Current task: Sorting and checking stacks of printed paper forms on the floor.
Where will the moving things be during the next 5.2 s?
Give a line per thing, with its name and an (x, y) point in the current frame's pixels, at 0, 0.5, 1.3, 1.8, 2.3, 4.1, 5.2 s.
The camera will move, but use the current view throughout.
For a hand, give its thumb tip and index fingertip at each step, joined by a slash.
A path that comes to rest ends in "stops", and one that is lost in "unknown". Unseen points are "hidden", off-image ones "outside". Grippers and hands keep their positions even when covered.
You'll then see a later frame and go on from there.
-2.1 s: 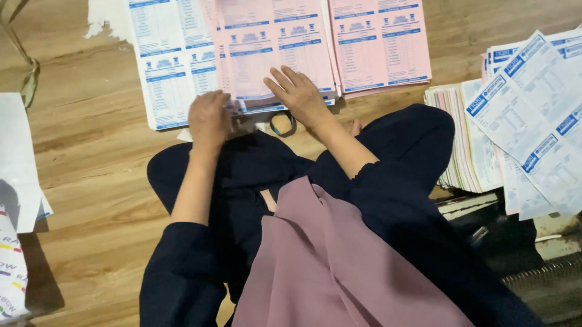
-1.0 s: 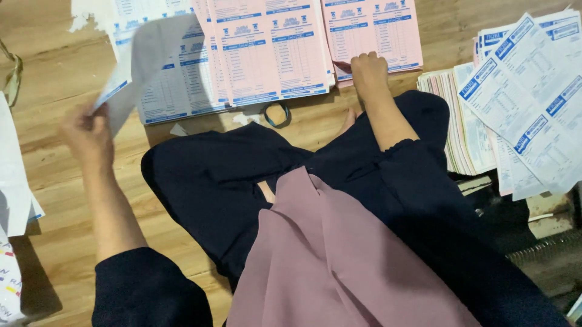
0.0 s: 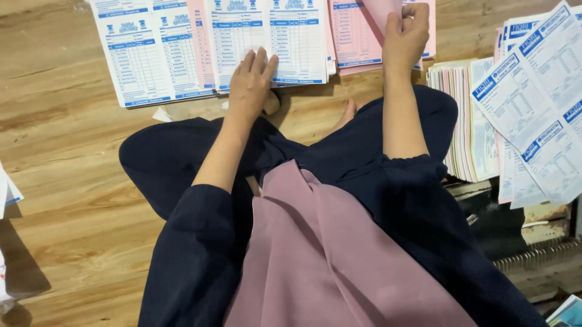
white printed form sheet: (268, 23) (265, 10) (263, 11) hidden hidden hidden hidden
pink printed form sheet: (387, 11) (377, 2) (358, 1) (282, 36) (286, 43) (286, 43) hidden
white printed form sheet: (155, 36) (155, 36) (155, 36) (155, 36) (157, 66) hidden hidden
pink printed form sheet: (356, 38) (356, 38) (356, 38) (356, 38) (356, 38) (411, 32) (275, 28)
left hand: (258, 69)/(272, 56) (266, 72)/(274, 56) (287, 87)/(268, 47) (185, 109)/(164, 66) (179, 101)/(175, 71) unknown
right hand: (397, 17)/(404, 20) (386, 7)/(390, 23) (328, 3)/outside (265, 79)/(247, 74) (365, 85)/(386, 32) (443, 13)/(446, 30) (285, 24)/outside

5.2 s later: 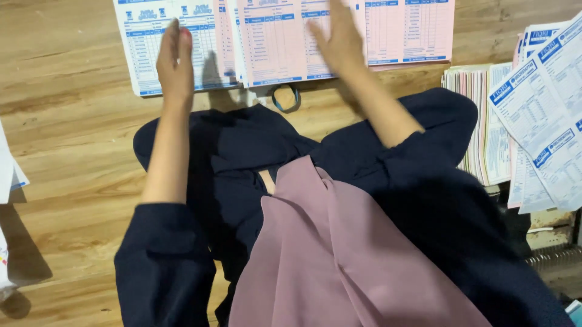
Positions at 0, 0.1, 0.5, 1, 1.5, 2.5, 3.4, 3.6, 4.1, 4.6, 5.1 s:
pink printed form sheet: (298, 27) (300, 18) outside outside (296, 13) outside outside outside outside outside outside
stack of interleaved pink and white forms: (296, 32) (296, 32) outside outside (296, 19) outside outside outside outside outside outside
left hand: (188, 36)/(178, 22) (177, 4)/(172, 1) outside outside (245, 19)/(231, 24) outside (220, 5)/outside (219, 5)/outside (305, 86)/(320, 6) (307, 57)/outside (252, 33)/(227, 33)
right hand: (310, 23)/outside outside outside outside (348, 18)/(368, 17) outside (295, 7)/outside (293, 4)/outside unknown

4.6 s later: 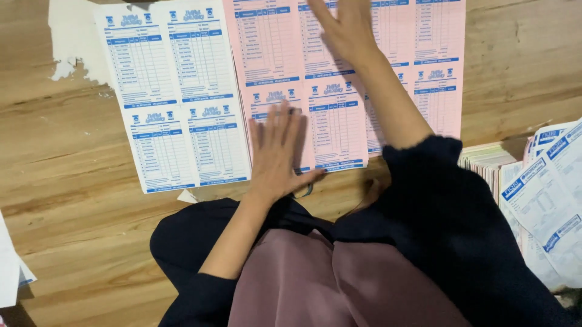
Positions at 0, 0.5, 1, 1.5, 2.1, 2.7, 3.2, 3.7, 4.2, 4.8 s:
pink printed form sheet: (303, 77) (308, 101) (312, 143) stops
stack of interleaved pink and white forms: (303, 77) (305, 97) (305, 133) stops
white printed form sheet: (177, 100) (177, 100) (177, 100) (189, 123) (198, 158) (198, 158) (198, 158) (192, 147) (188, 139) (173, 135)
pink printed form sheet: (414, 64) (414, 64) (414, 64) (408, 95) (421, 152) (421, 152) (421, 152) (411, 119) (413, 122) (408, 125)
left hand: (322, 170)/(296, 113) (269, 161)/(239, 144) (201, 183)/(197, 164) (197, 175)/(194, 183) (280, 216)/(286, 195) (288, 209)/(291, 183) (218, 187)/(217, 193) (206, 190)/(203, 176) (196, 186)/(193, 189) (176, 188)/(179, 179)

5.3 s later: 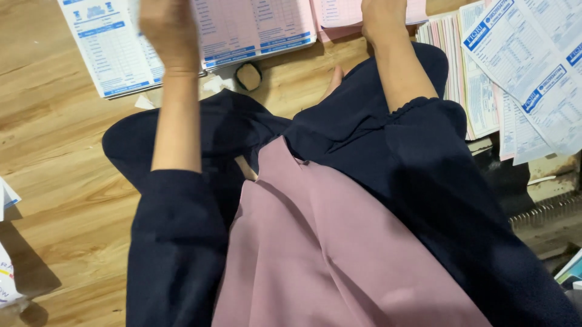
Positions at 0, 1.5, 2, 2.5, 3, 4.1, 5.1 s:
white printed form sheet: (159, 14) (241, 16) hidden hidden hidden hidden hidden
pink printed form sheet: (364, 9) hidden (236, 13) (243, 15) (243, 15) hidden hidden
white printed form sheet: (118, 45) (118, 45) (61, 51) (84, 46) (47, 24) (246, 14) hidden
pink printed form sheet: hidden outside outside outside outside outside (248, 21)
white printed form sheet: hidden hidden hidden hidden (117, 40) (117, 40) (126, 55)
left hand: outside/(181, 2) (153, 86)/(151, 64) (157, 83)/(160, 80) (142, 68)/(148, 68) (66, 14)/(58, 8) (180, 70)/(163, 26) (153, 93)/(162, 88)

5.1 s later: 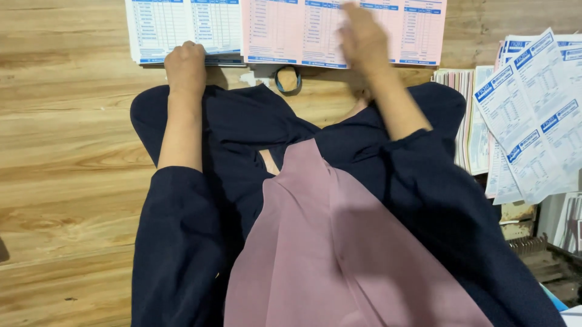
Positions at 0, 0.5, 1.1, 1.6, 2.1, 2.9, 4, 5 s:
white printed form sheet: (186, 23) (197, 12) outside (320, 15) (307, 23) hidden hidden hidden
pink printed form sheet: (407, 25) (403, 31) (399, 38) (398, 33) (347, 12) (308, 18) hidden hidden
white printed form sheet: hidden hidden (249, 1) (249, 1) (249, 1) (199, 10) (337, 4) hidden
pink printed form sheet: hidden hidden hidden (433, 27) (433, 27) (433, 27) (408, 25) (326, 6)
white printed form sheet: hidden hidden hidden hidden hidden hidden (196, 6) (184, 14)
left hand: (184, 68)/(196, 66) (193, 55)/(195, 57) outside (310, 51)/(327, 38) (203, 66)/(202, 11) (206, 66)/(196, 66) (309, 49)/(323, 47) (192, 55)/(195, 57)
right hand: (346, 27)/(344, 5) (392, 55)/(389, 50) (383, 57)/(390, 56) (406, 30)/(412, 30) (332, 5)/outside (369, 79)/(393, 31) (385, 45)/(394, 55) (306, 5)/outside

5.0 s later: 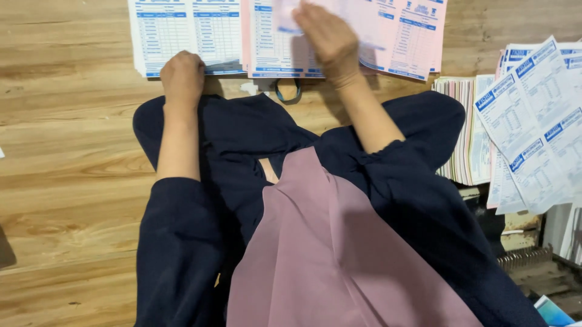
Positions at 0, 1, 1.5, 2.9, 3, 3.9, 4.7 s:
pink printed form sheet: (323, 23) (309, 25) (309, 25) hidden hidden hidden hidden
white printed form sheet: (188, 27) (192, 16) outside hidden hidden hidden hidden
pink printed form sheet: (405, 32) (406, 30) (405, 36) (317, 15) stops
white printed form sheet: hidden hidden (195, 33) (191, 18) (193, 18) outside outside
pink printed form sheet: hidden hidden hidden (415, 28) (415, 28) (423, 17) outside
left hand: (196, 65)/(199, 67) (191, 56)/(195, 57) outside (193, 80)/(197, 82) (193, 69)/(197, 73) outside (302, 66)/(312, 56)
right hand: (305, 20)/(296, 13) (378, 64)/(386, 54) (390, 56)/(387, 53) (309, 61)/(310, 33) (360, 26)/(357, 5) (379, 52)/(392, 54) (441, 15)/(446, 9)

